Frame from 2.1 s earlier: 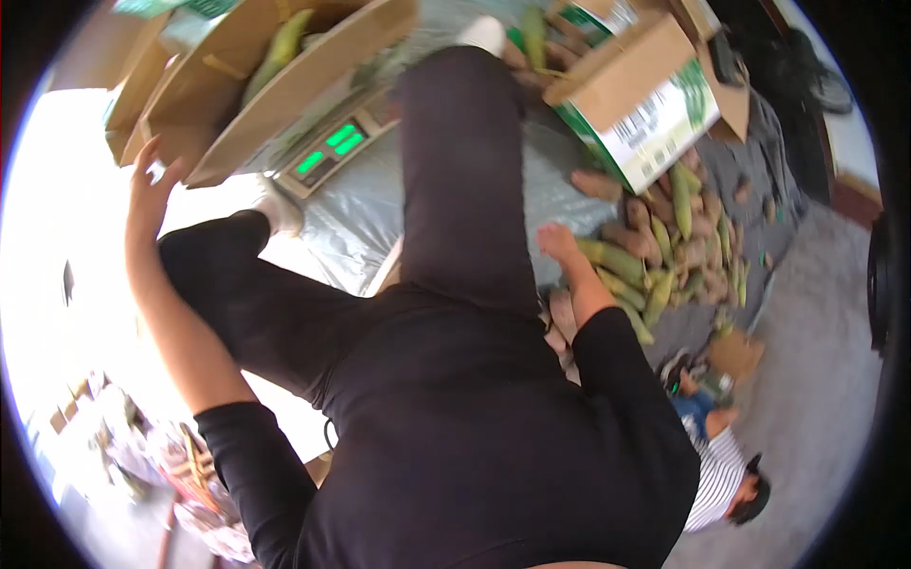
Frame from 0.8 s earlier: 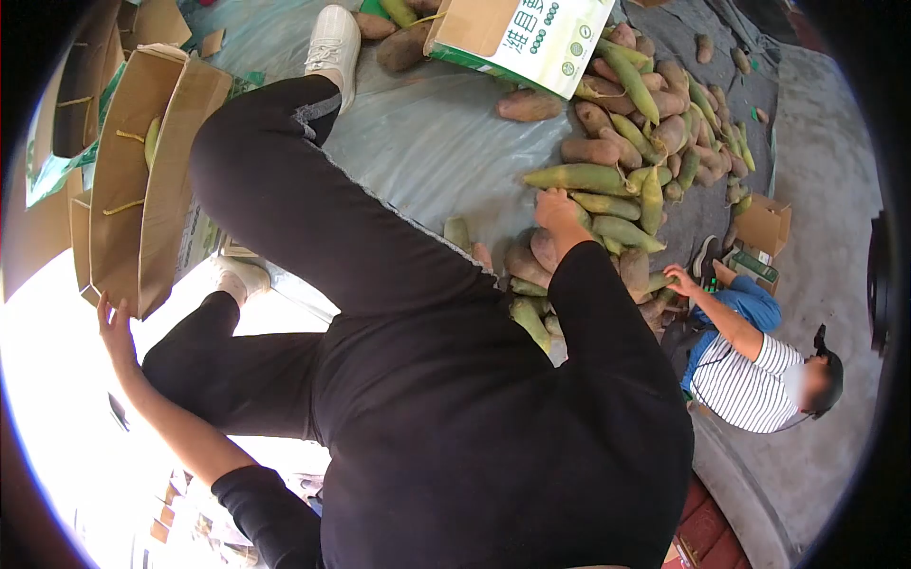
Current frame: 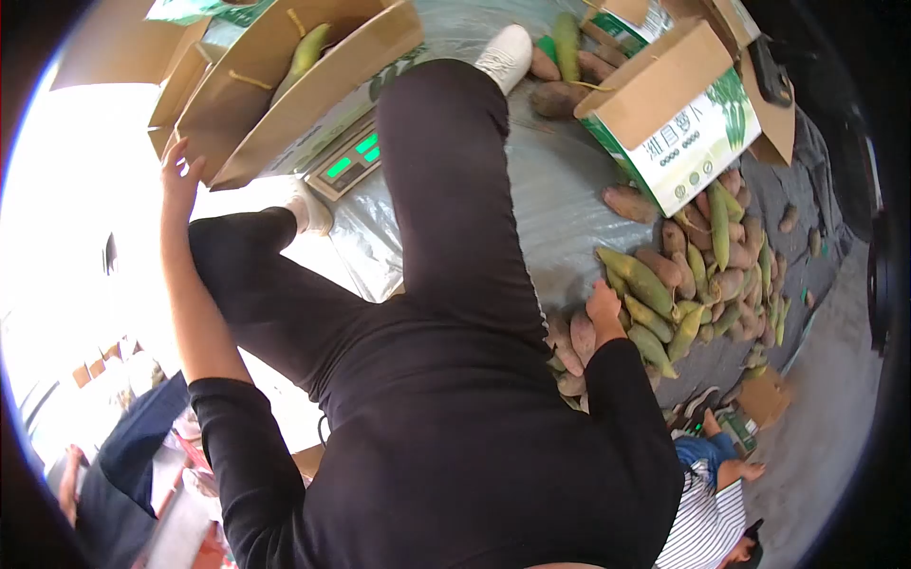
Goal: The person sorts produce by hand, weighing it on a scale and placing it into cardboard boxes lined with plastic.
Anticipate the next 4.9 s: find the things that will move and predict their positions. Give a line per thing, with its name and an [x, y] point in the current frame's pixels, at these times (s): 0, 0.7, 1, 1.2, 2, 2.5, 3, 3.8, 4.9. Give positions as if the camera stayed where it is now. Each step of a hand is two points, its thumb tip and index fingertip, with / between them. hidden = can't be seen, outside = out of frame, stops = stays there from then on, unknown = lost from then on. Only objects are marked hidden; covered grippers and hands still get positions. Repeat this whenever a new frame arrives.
open cardboard produce box with rope handles: [292, 92] [292, 92] [292, 92] [292, 92] [292, 92] [292, 92] [292, 92] [267, 74] [148, 215]
green radish with long root: hidden [602, 269] [575, 135] [551, 20] [318, 29] stops
left hand: [200, 158]/[186, 138] [202, 159]/[185, 139] [201, 162]/[184, 140] [202, 162]/[185, 139] [199, 163]/[183, 142] [200, 161]/[184, 140] [198, 161]/[174, 141] [200, 148]/[205, 169] [171, 280]/[178, 282]
right hand: [591, 294]/[593, 290] [592, 238]/[598, 245] [627, 103]/[606, 120] outside outside outside outside outside [213, 85]/[231, 73]

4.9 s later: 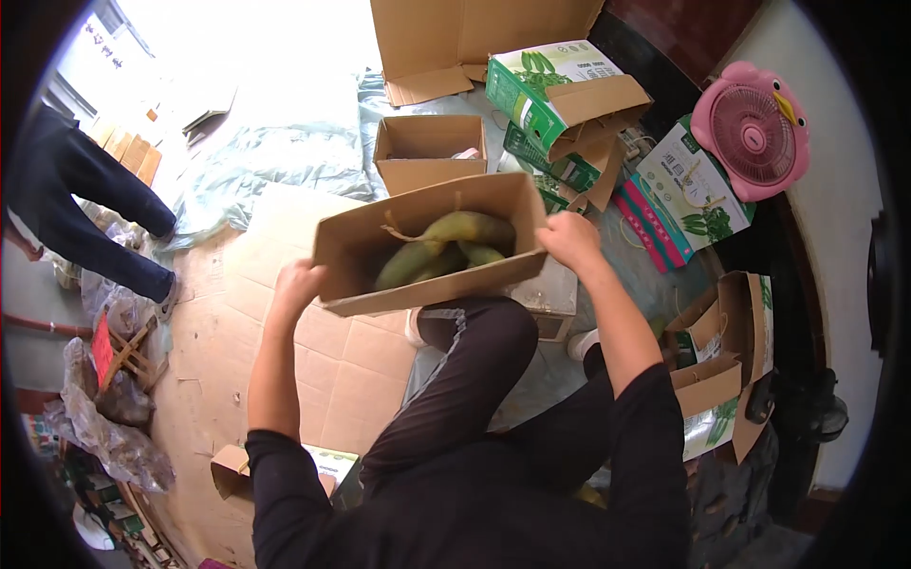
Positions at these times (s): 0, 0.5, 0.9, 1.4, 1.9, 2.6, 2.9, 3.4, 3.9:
open cardboard produce box with rope handles: [427, 245] [306, 365] [324, 404] [305, 414] [309, 411] [286, 433] [270, 424] [299, 439] [299, 439]
left hand: [321, 271]/[320, 277] [243, 407]/[240, 411] [259, 438]/[252, 442] [397, 362]/[395, 354] [404, 389]/[399, 379] [350, 463]/[350, 448] [347, 469]/[351, 453] [403, 332]/[406, 319] [527, 290]/[532, 274]
right hand: [545, 233]/[551, 235] [382, 333]/[381, 327] [394, 286]/[401, 280] [600, 299]/[599, 302] [595, 308]/[594, 307] [593, 306]/[591, 299] [597, 308]/[593, 302] [680, 293]/[680, 284] [666, 399]/[666, 396]

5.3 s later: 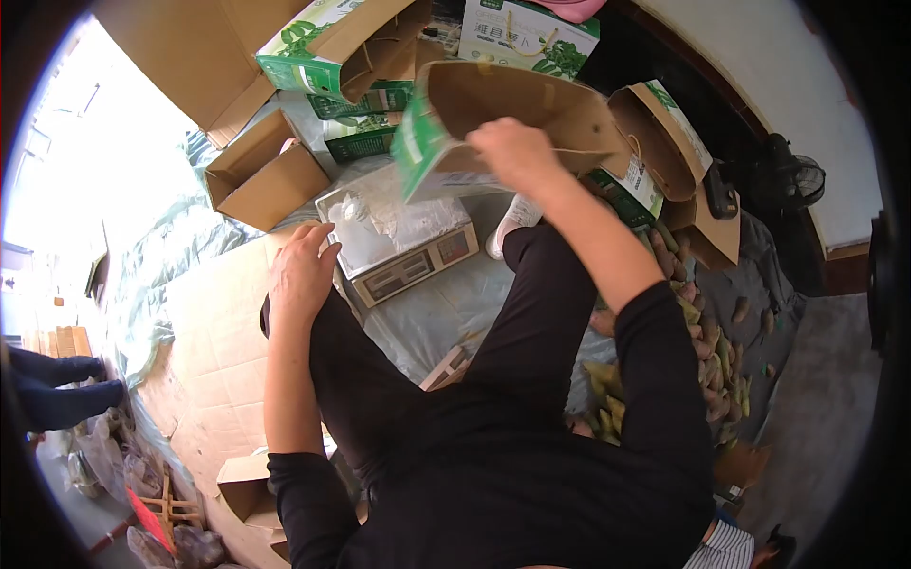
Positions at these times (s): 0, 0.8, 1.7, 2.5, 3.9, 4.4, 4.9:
green and white cardboard produce box: [498, 131] [388, 180] [388, 180] [388, 180] [386, 197] [385, 192] [376, 192]
pinkish sweet potato: hidden hidden hidden [576, 429] [412, 197] hidden hidden
left hand: [334, 247]/[331, 229] [328, 242]/[323, 214] [344, 235]/[344, 213] [343, 239]/[347, 212] [357, 251]/[363, 247] [363, 250]/[361, 239] [366, 251]/[363, 239]
right hand: [484, 153]/[481, 149] [435, 176]/[428, 159] [546, 406]/[548, 405] [581, 448]/[589, 425] [439, 198]/[422, 179] [522, 162]/[516, 138] [588, 383]/[589, 378]

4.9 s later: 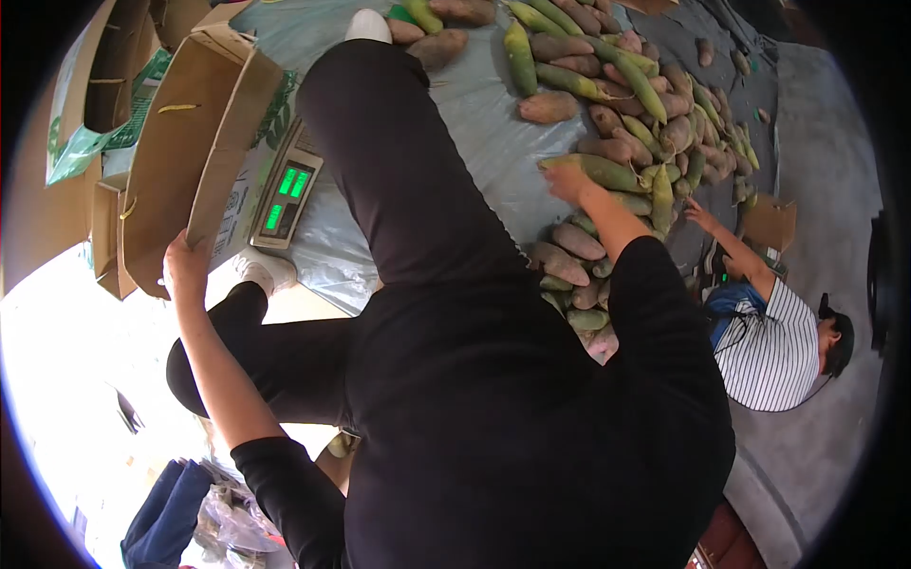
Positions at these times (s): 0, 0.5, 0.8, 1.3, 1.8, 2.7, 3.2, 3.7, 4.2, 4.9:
green and white cardboard produce box: [196, 164] [199, 161] [200, 163] [194, 160] [184, 171] [177, 165] [185, 174] [199, 167] [196, 163] [191, 163]
brown sweet potato: [559, 263] [546, 254] [547, 251] [559, 254] [491, 90] [179, 213] hidden hidden hidden hidden
tapered green radish: hidden hidden hidden hidden hidden hidden hidden hidden [486, 229] [492, 195]
right hand: [552, 191]/[552, 184] [544, 262]/[536, 242] [537, 266]/[527, 246] [544, 254]/[546, 235] [505, 101]/[524, 54] [192, 205]/[174, 212] [169, 116]/[152, 104] [538, 195]/[532, 181] [499, 267]/[504, 245] [473, 226]/[482, 212]

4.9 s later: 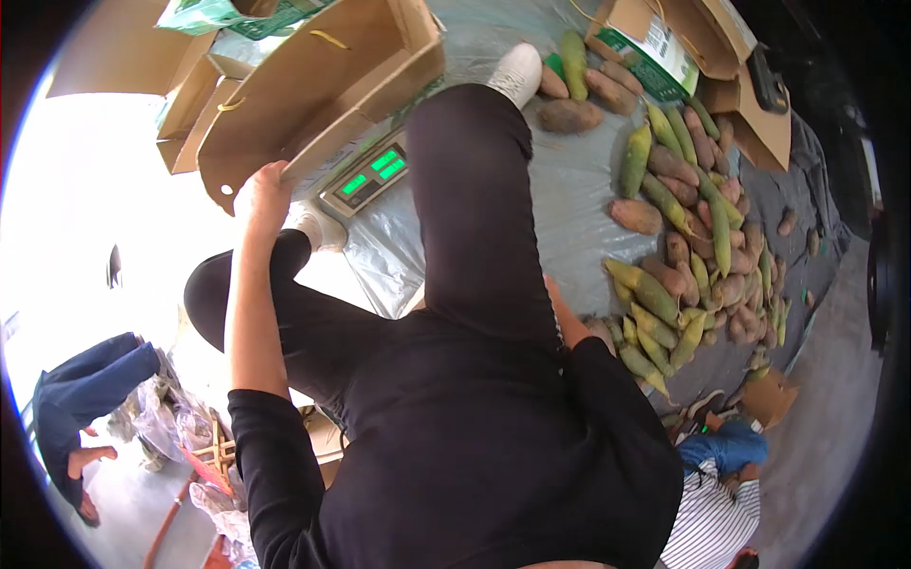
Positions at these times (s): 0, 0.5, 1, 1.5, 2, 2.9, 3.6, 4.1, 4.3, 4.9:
tapered green radish: [555, 269] [576, 247] outside [372, 74] stops
large pale sweet potato: hidden hidden hidden hidden hidden [594, 337] [610, 183] [388, 20] [344, 105] [344, 105]
right hand: [522, 286]/[534, 277] [563, 256]/[580, 230] outside [507, 39]/[512, 28] [556, 339]/[560, 322] [547, 317]/[550, 316] [619, 199]/[637, 188] [378, 19]/outside [323, 58]/[334, 40] [606, 174]/[612, 170]

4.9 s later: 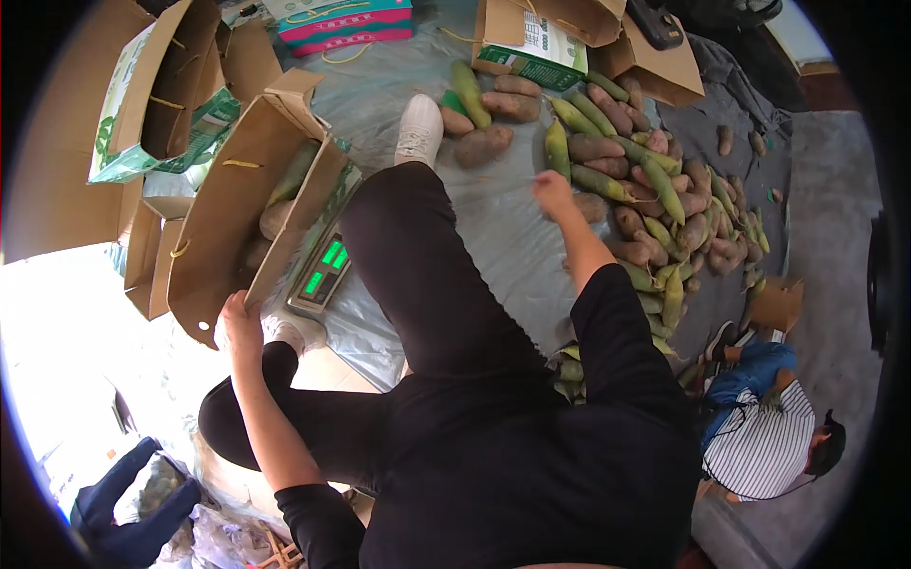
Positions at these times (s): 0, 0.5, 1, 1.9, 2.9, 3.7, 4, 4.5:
plump reddish sweet potato: [587, 208] [579, 209] [578, 218] [530, 153] [291, 168] stops
left hand: [255, 307]/[250, 298] [253, 304]/[249, 298] [254, 302]/[251, 300] [250, 308]/[252, 299] [235, 304]/[221, 293] [231, 305]/[222, 292] [234, 298]/[228, 288] [227, 287]/[228, 283]
right hand: [532, 187]/[536, 179] [558, 209]/[568, 194] [560, 216]/[563, 207] [511, 175]/[520, 150] [317, 140]/[311, 114] [473, 162]/[470, 156] [497, 223]/[501, 215] [555, 191]/[575, 178]

